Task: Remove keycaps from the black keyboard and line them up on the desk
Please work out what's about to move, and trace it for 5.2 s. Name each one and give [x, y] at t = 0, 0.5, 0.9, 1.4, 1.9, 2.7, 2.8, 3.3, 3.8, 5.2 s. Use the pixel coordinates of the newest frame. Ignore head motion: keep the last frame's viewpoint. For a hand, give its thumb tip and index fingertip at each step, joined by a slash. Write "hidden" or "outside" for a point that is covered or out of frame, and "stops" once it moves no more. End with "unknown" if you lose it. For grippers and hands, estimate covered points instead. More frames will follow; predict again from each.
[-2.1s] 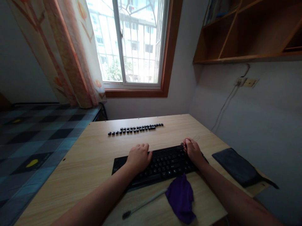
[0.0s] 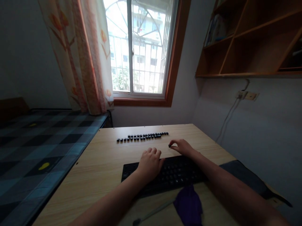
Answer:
wire keycap puller: hidden hidden hidden [192, 134] [196, 151] [195, 154] [194, 154] [197, 151] [186, 163] hidden
black keycap: [170, 146] [164, 136] stops
black keycap: hidden hidden hidden hidden hidden hidden hidden [192, 153] [172, 162] [169, 147]
left hand: [164, 158]/[161, 157] [162, 163]/[159, 161] [163, 163]/[159, 162] [163, 161]/[158, 161] [163, 160]/[158, 161] [163, 160]/[158, 161] [163, 160]/[158, 161] [163, 160]/[159, 160] [171, 166]/[168, 164] [163, 160]/[160, 158]
right hand: [171, 147]/[169, 146] [165, 138]/[164, 137] [163, 137]/[162, 136] [194, 126]/[186, 134] [195, 144]/[195, 151] [192, 150]/[192, 159] [192, 150]/[192, 159] [198, 145]/[196, 152] [184, 160]/[182, 167] [170, 148]/[168, 147]

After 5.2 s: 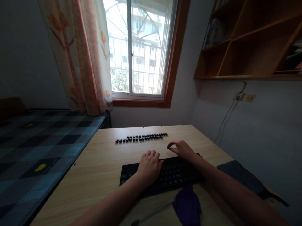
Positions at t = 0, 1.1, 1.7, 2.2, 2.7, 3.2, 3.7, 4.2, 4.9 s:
wire keycap puller: hidden hidden [196, 144] [195, 148] [197, 150] [196, 153] [199, 153] [189, 163] [189, 163]
black keycap: [168, 148] [166, 135] [164, 136] stops
black keycap: hidden hidden hidden hidden hidden hidden [196, 155] [176, 161] [171, 163]
left hand: [162, 161]/[160, 159] [161, 165]/[157, 162] [162, 163]/[157, 161] [161, 162]/[157, 161] [162, 162]/[157, 162] [162, 162]/[157, 162] [162, 162]/[158, 162] [168, 166]/[165, 163] [169, 166]/[167, 166]
right hand: [169, 149]/[167, 148] [165, 136]/[165, 134] [194, 138]/[192, 144] [196, 144]/[194, 149] [195, 143]/[197, 154] [193, 149]/[197, 160] [200, 145]/[201, 155] [188, 156]/[187, 168] [187, 156]/[185, 168]

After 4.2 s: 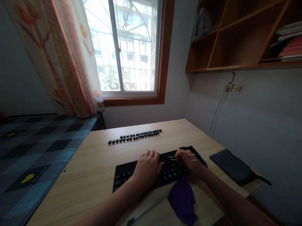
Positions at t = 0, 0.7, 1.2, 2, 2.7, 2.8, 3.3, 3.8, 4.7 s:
wire keycap puller: [181, 158] [180, 158] hidden hidden hidden hidden hidden [193, 142] [192, 146]
black keycap: [168, 158] [164, 160] [168, 165] [170, 140] [162, 133] stops
left hand: [162, 163]/[158, 160] [162, 162]/[160, 163] [167, 169]/[165, 170] [158, 162]/[155, 157] [158, 163]/[153, 160] [158, 163]/[153, 160] [158, 162]/[153, 160] [158, 161]/[153, 160] [157, 160]/[153, 159]
right hand: [180, 151]/[180, 163] [178, 152]/[177, 163] [173, 171]/[168, 165] [172, 140]/[170, 140] [162, 134]/[162, 134] [162, 134]/[161, 133] [170, 124]/[168, 127] [192, 139]/[190, 141] [189, 142]/[189, 150]

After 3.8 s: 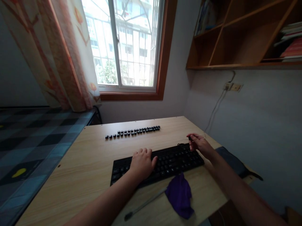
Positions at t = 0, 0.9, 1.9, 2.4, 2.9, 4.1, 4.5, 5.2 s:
wire keycap puller: [192, 139] [191, 142] [190, 144] [162, 135] [162, 134] [156, 134] hidden hidden
black keycap: hidden hidden [184, 146] [154, 142] [153, 141] [148, 139] [160, 130] [162, 132]
left hand: [156, 156]/[151, 155] [156, 156]/[151, 154] [155, 157]/[152, 155] [154, 145]/[153, 145] [151, 143]/[151, 146] [147, 140]/[148, 143] [154, 153]/[152, 151] [155, 160]/[152, 157]
right hand: [190, 136]/[188, 137] [188, 139]/[187, 147] [189, 138]/[189, 145] [160, 132]/[162, 140] [159, 131]/[163, 140] [151, 141]/[149, 140] [161, 131]/[159, 130] [163, 132]/[162, 132]

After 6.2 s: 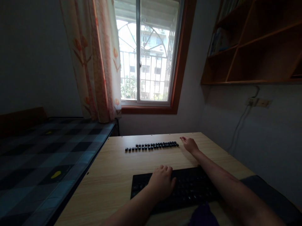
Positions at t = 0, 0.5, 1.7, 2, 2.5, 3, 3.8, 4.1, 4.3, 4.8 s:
wire keycap puller: hidden [212, 158] [217, 165] [219, 165] [219, 162] [192, 143] [192, 152] hidden hidden hidden
black keycap: hidden hidden hidden hidden [215, 166] [195, 152] [187, 160] [188, 160] [190, 156] [187, 142]
left hand: [175, 179]/[172, 175] [175, 177]/[172, 173] [176, 175]/[173, 172] [176, 175]/[173, 171] [175, 175]/[172, 172] [176, 158]/[177, 156] [176, 157]/[176, 166] [177, 155]/[176, 166] [178, 156]/[177, 165] [173, 159]/[173, 162]
right hand: [182, 138]/[180, 139] [211, 153]/[206, 154] [214, 161]/[213, 169] [217, 159]/[216, 168] [216, 154]/[215, 161] [185, 143]/[187, 151] [191, 148]/[190, 159] [188, 148]/[180, 148] [183, 158]/[175, 155] [182, 145]/[181, 143]

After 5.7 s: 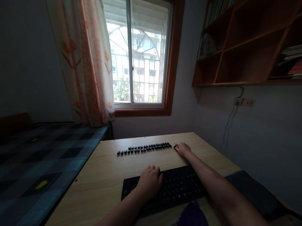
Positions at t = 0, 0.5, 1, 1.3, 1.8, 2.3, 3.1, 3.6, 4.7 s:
left hand: [161, 174]/[160, 175] [162, 175]/[160, 175] [162, 175]/[160, 175] [162, 175]/[160, 175] [162, 175]/[160, 175] [162, 176]/[160, 176] [163, 173]/[160, 174] [163, 172]/[160, 174] [163, 171]/[161, 169]

